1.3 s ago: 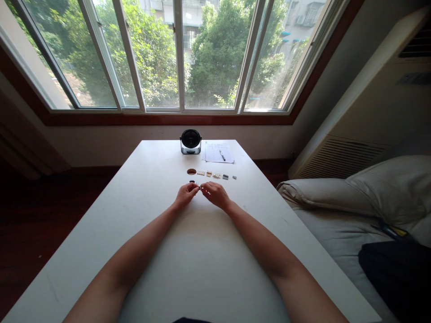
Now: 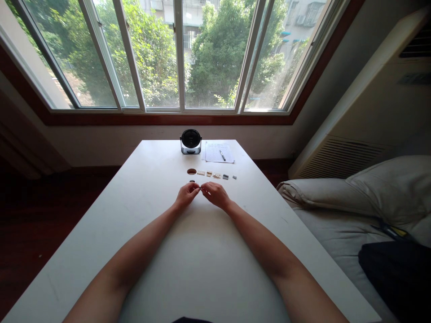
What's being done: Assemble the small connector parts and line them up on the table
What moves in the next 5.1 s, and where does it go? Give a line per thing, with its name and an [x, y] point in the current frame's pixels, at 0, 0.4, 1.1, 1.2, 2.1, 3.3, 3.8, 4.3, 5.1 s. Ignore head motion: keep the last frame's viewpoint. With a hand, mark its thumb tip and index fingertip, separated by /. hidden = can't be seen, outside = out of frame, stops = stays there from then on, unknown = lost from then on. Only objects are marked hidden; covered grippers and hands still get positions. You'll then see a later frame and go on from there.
small dark metal connector: [201, 188] [200, 189] [201, 189] [201, 189] [201, 188] [233, 181] stops
left hand: [200, 189]/[200, 190] [200, 188]/[199, 191] [200, 190]/[200, 189] [200, 190]/[200, 190] [200, 189]/[200, 189] [202, 195]/[205, 195] [207, 207]/[214, 201] [212, 213]/[220, 204] [195, 193]/[195, 191]
right hand: [204, 190]/[203, 190] [204, 190]/[202, 190] [204, 190]/[203, 191] [204, 190]/[203, 191] [204, 189]/[203, 190] [236, 182]/[236, 182] [235, 181]/[235, 180] [229, 179]/[228, 179] [210, 188]/[208, 188]

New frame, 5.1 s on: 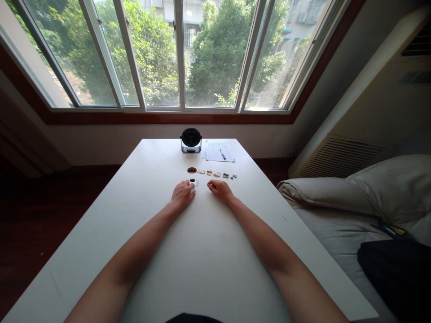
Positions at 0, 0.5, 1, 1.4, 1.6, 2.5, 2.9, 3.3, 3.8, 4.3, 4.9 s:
small dark metal connector: hidden hidden [190, 197] [192, 200] [192, 201] [199, 186] stops
left hand: [196, 192]/[196, 189] [193, 189]/[192, 189] [187, 184]/[187, 186] [188, 185]/[188, 187] [188, 185]/[188, 187] [196, 189]/[197, 187] [197, 190]/[200, 188] [197, 189]/[199, 189] stops
right hand: [210, 186]/[208, 187] [209, 187]/[207, 187] [194, 202]/[191, 199] [193, 204]/[191, 203] [194, 204]/[192, 202] [202, 188]/[201, 187] stops

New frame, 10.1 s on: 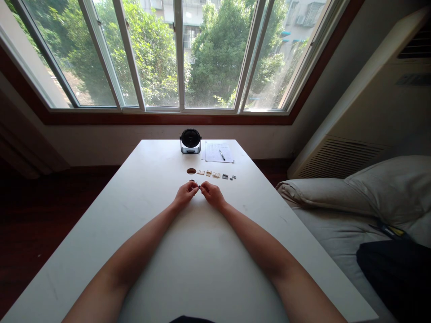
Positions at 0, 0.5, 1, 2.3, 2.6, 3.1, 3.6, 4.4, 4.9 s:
small dark metal connector: [199, 187] [199, 187] [198, 187] [236, 180] [235, 179] hidden hidden hidden hidden
right hand: [202, 188]/[202, 191] [202, 189]/[201, 191] [201, 189]/[199, 189] [239, 180]/[238, 180] [237, 180]/[236, 179] [234, 181]/[232, 179] stops

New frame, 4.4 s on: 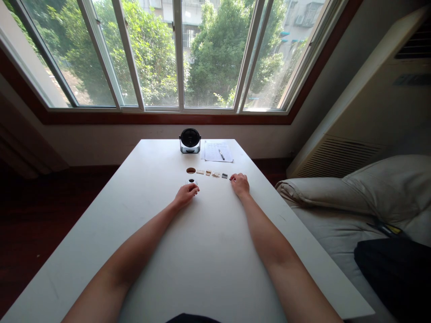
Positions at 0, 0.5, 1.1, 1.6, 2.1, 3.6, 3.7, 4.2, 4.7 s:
left hand: [198, 189]/[199, 193] [198, 189]/[199, 192] [198, 190]/[199, 192] [198, 190]/[199, 193] [198, 190]/[199, 193] [188, 187]/[188, 188] [186, 186]/[186, 187] [187, 197]/[188, 187] [189, 205]/[187, 190]
right hand: [234, 180]/[231, 180] [233, 180]/[232, 178] [232, 179]/[230, 180] [232, 179]/[230, 177] [235, 179]/[233, 178] [206, 190]/[204, 187] [201, 194]/[200, 186] [195, 201]/[195, 188] [195, 207]/[195, 191]

